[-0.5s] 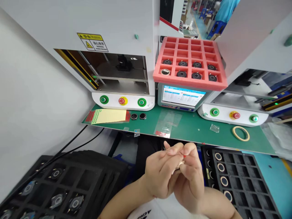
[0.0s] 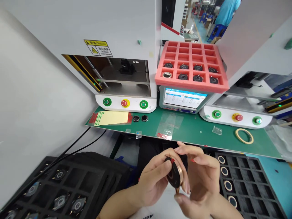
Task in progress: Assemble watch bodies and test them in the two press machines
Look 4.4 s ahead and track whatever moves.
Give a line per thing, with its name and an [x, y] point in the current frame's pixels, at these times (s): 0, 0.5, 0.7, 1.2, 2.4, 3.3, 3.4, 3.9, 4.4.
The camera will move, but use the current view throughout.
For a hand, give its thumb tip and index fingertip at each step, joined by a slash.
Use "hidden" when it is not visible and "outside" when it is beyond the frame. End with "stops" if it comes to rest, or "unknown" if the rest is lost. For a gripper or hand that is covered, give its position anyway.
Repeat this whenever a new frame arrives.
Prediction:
rose-gold watch body: [175, 173] [176, 173] [177, 171] [174, 158] [191, 127] [188, 127] stops
black-backed watch body with gold rim: [59, 175] [59, 175] [59, 175] [59, 175] [59, 175] [58, 179] [96, 170] [154, 166] [163, 163]
left hand: [172, 159]/[182, 174] [176, 157]/[181, 177] [175, 155]/[180, 176] [176, 146]/[178, 160] [122, 146]/[125, 147] [71, 176]/[61, 183] [96, 171]/[86, 181] [154, 167]/[147, 176] [168, 184]/[164, 150]
right hand: [180, 193]/[196, 162] [175, 194]/[200, 158] [177, 187]/[202, 153] [172, 170]/[195, 153] [186, 129]/[189, 123] [173, 140]/[173, 136] [168, 147]/[167, 145] [158, 167]/[163, 152] [169, 162]/[169, 151]

